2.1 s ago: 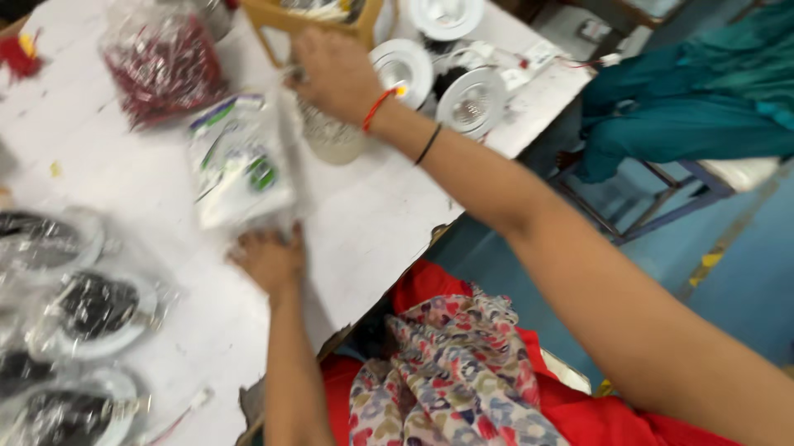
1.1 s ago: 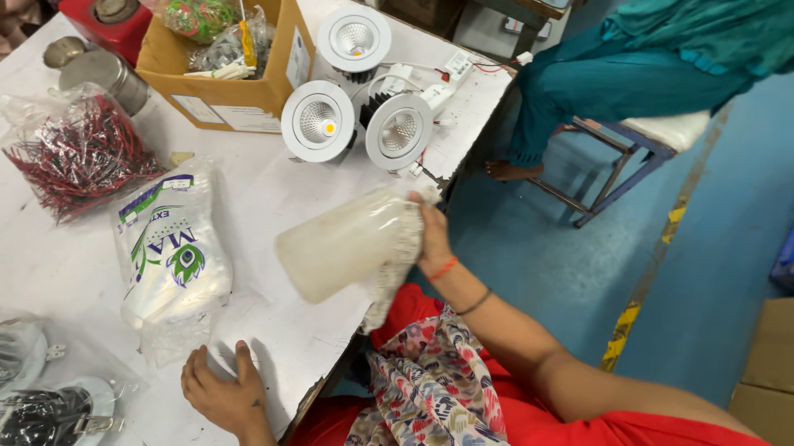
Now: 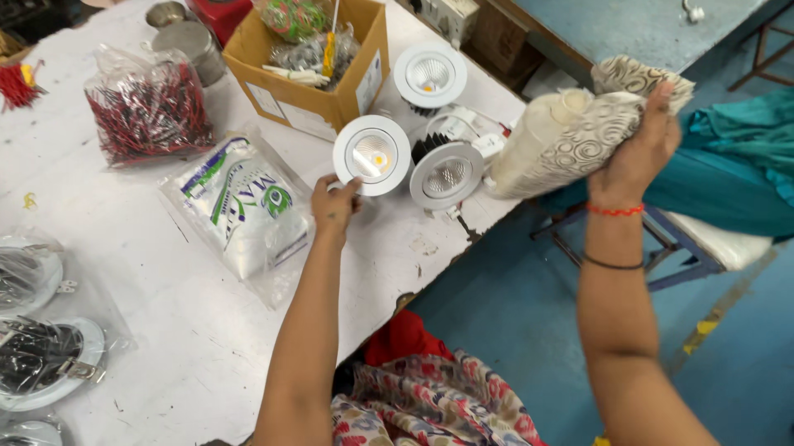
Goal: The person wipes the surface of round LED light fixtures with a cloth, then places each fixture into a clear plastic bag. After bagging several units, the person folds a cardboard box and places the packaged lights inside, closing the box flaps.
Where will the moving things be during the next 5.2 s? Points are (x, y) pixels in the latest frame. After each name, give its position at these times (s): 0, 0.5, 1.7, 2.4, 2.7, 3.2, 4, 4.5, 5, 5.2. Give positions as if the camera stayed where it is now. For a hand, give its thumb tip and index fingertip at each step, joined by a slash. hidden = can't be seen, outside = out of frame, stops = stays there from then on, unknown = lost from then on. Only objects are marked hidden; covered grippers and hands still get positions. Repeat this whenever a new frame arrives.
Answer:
translucent plastic bottle: (540, 142) (544, 167) stops
swirl-patterned cloth: (602, 124) (439, 320) (330, 360) (315, 370) (364, 290) (393, 292) (379, 340) (380, 305) (327, 331) (367, 334)
round white LED fixture: (371, 156) (338, 289) (295, 362) (303, 355) (322, 330) (312, 315) (298, 332) (288, 347) (292, 330) (286, 351)
left hand: (358, 183)/(345, 181) (320, 312)/(322, 325) (349, 359)/(303, 318) (347, 345)/(304, 314) (361, 308)/(315, 283) (354, 300)/(295, 272) (340, 308)/(290, 283) (335, 311)/(284, 291) (342, 300)/(291, 281) (330, 318)/(295, 301)
right hand: (654, 94)/(631, 84) (452, 262)/(427, 256) (340, 340)/(305, 329) (342, 368)/(313, 369) (364, 281)/(336, 273) (398, 282)/(372, 287) (382, 323)/(356, 320) (368, 278)/(350, 266) (303, 305)/(276, 307) (360, 300)/(335, 293)

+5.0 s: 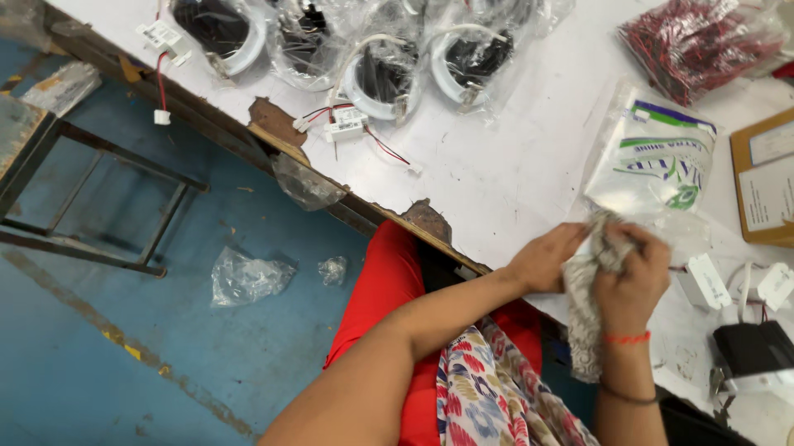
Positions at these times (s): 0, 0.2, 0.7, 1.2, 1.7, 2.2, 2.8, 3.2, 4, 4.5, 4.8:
swirl-patterned cloth: (588, 285) (584, 322) (565, 354) (741, 388) (568, 327) (539, 352) (621, 340) (614, 339) (534, 332) (543, 329) (536, 336)
round white LED fixture: (593, 254) (617, 265) (581, 225) (531, 129) (551, 166) stops
round white LED fixture: (757, 359) (757, 359) (757, 359) (757, 359) (639, 307) (622, 315) (598, 298) (593, 305) (593, 287) stops
left hand: (585, 279)/(593, 224) (581, 278)/(592, 240) (535, 230)/(527, 193) (507, 174)/(492, 143) (552, 317)/(591, 277) (544, 339)/(598, 268) (558, 318)/(577, 262) (559, 318)/(582, 266) (546, 297)/(563, 243) (548, 290)/(564, 239) (551, 287)/(566, 236)
right hand: (606, 252)/(603, 229) (619, 305)/(621, 277) (591, 341)/(597, 333) outside (633, 307)/(631, 298) (601, 313)/(598, 310) (640, 332)/(663, 312) (604, 290)/(612, 267) (523, 322)/(527, 301) (549, 300)/(551, 273) (546, 327)/(552, 300)

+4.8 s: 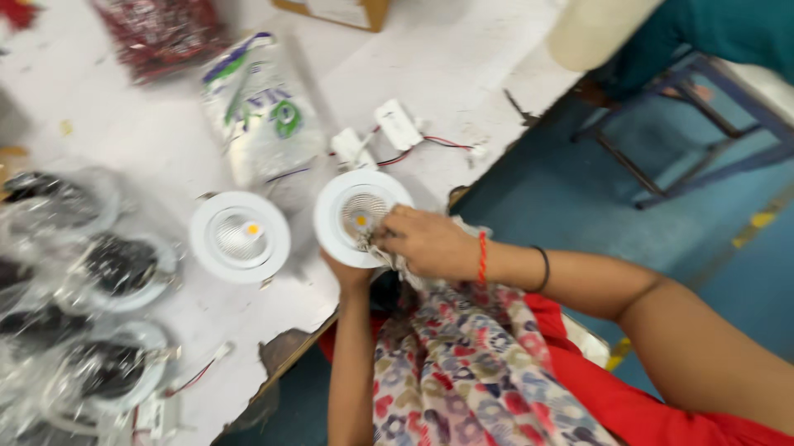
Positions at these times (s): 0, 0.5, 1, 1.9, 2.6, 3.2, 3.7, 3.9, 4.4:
swirl-patterned cloth: (409, 263) (457, 154) (458, 10) (492, 204) (471, 147) (472, 193) (464, 170) (452, 181) (461, 203)
round white LED fixture: (363, 217) (319, 259) (289, 254) (284, 254) (283, 273) stops
round white LED fixture: outside outside outside (429, 164) (444, 140) (421, 146) (415, 146) (401, 141) (395, 145)
left hand: (378, 221)/(328, 200) (341, 259)/(288, 253) (319, 266)/(292, 256) (373, 221)/(341, 212) (446, 184)/(425, 106) (417, 178)/(396, 126) (413, 179)/(388, 126) (412, 179)/(379, 124) (397, 177)/(367, 126)
right hand: (405, 249)/(379, 240) (446, 103)/(436, 85) outside (468, 171)/(458, 167) (475, 132)/(466, 116) (446, 146)/(449, 141) (448, 140)/(428, 127) (430, 155)/(416, 150) (460, 175)/(442, 172)

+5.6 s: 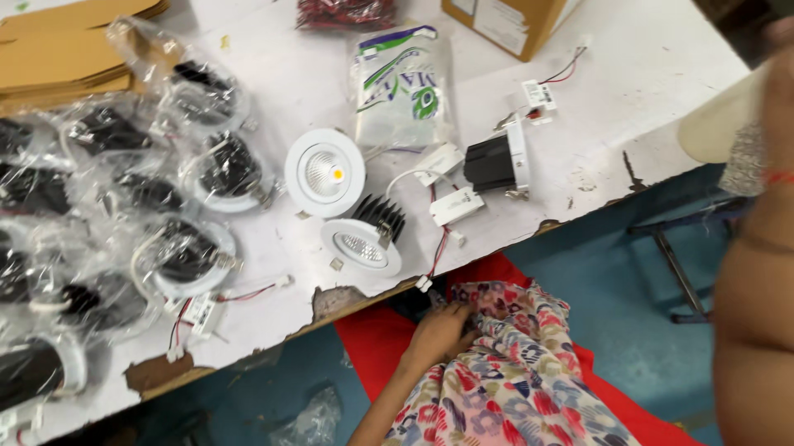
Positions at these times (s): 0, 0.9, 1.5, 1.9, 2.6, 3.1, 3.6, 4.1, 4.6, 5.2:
swirl-patterned cloth: (748, 155) (793, 157) stops
printed pack of plastic bags: (401, 87) (407, 92) (421, 80) (413, 73) (424, 92) stops
clear plastic bag: hidden hidden hidden (534, 144) (471, 288) (476, 257) (477, 283) (455, 320) (447, 324) (462, 327)
left hand: (474, 334)/(469, 310) (462, 326)/(459, 297) (449, 150)/(428, 113) (453, 136)/(437, 123) (339, 264)/(358, 192) (490, 407)/(405, 250) (404, 312)/(401, 304) (441, 326)/(438, 312) (455, 330)/(430, 335) (455, 345)/(441, 326)
right hand: (743, 69)/(752, 40) (401, 135)/(396, 131) (412, 116)/(411, 105) (689, 68)/(681, 73) (531, 229)/(544, 228) (542, 213)/(554, 214) (526, 220)/(534, 209) (452, 316)/(439, 290) (461, 356)/(443, 311) (459, 382)/(491, 351)

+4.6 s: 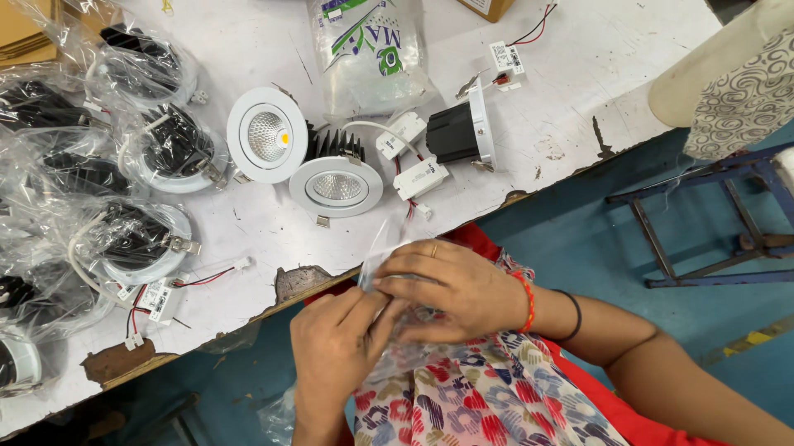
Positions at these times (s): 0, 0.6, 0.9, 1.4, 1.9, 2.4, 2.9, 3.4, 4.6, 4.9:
clear plastic bag: (397, 297) (411, 300) (388, 278) (407, 294) (408, 291) (421, 297) (421, 302) (428, 307) (425, 312) (486, 314)
left hand: (406, 303)/(380, 309) (403, 319)/(388, 300) (387, 309)/(389, 294) (401, 313)/(400, 301) (388, 302)/(393, 284) (405, 316)/(413, 290) (389, 309)/(387, 296) (423, 327)/(420, 304) (408, 319)/(388, 301) (401, 340)/(419, 313)
right hand: (412, 329)/(391, 285) (409, 355)/(442, 322) (413, 321)/(415, 312) (413, 335)/(432, 315) (406, 317)/(430, 306) (414, 311)/(438, 290) (426, 310)/(458, 287) (427, 342)/(459, 288) (459, 389)/(460, 331) (531, 297)/(527, 302)

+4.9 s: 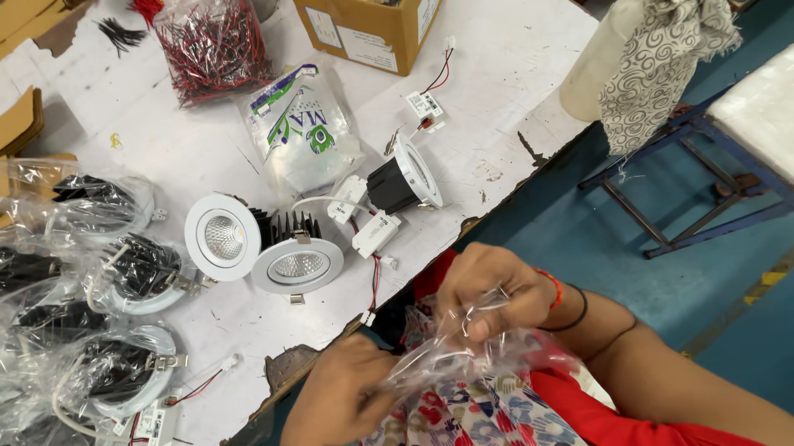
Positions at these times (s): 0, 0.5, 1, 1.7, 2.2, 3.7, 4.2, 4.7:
round white LED fixture: (406, 177) (406, 177) (406, 177) (412, 171) (430, 156) (448, 199) (450, 223) (397, 292)
clear plastic bag: (459, 353) (387, 359) (397, 305) (419, 183) (438, 207) (444, 200) (456, 204) (422, 254)
left hand: (393, 400)/(404, 367) (293, 319)/(329, 292) (327, 299)/(349, 259) (399, 121)/(397, 114) (374, 152)/(375, 148) (409, 179)/(404, 186) (441, 143)/(411, 178) (439, 318)/(311, 215)
right hand: (482, 331)/(486, 333) (453, 342)/(451, 356) (471, 268)/(457, 276) (466, 177)/(443, 187) (492, 144)/(484, 153) (484, 134)/(481, 141) (516, 123)/(527, 122) (384, 234)/(369, 200)

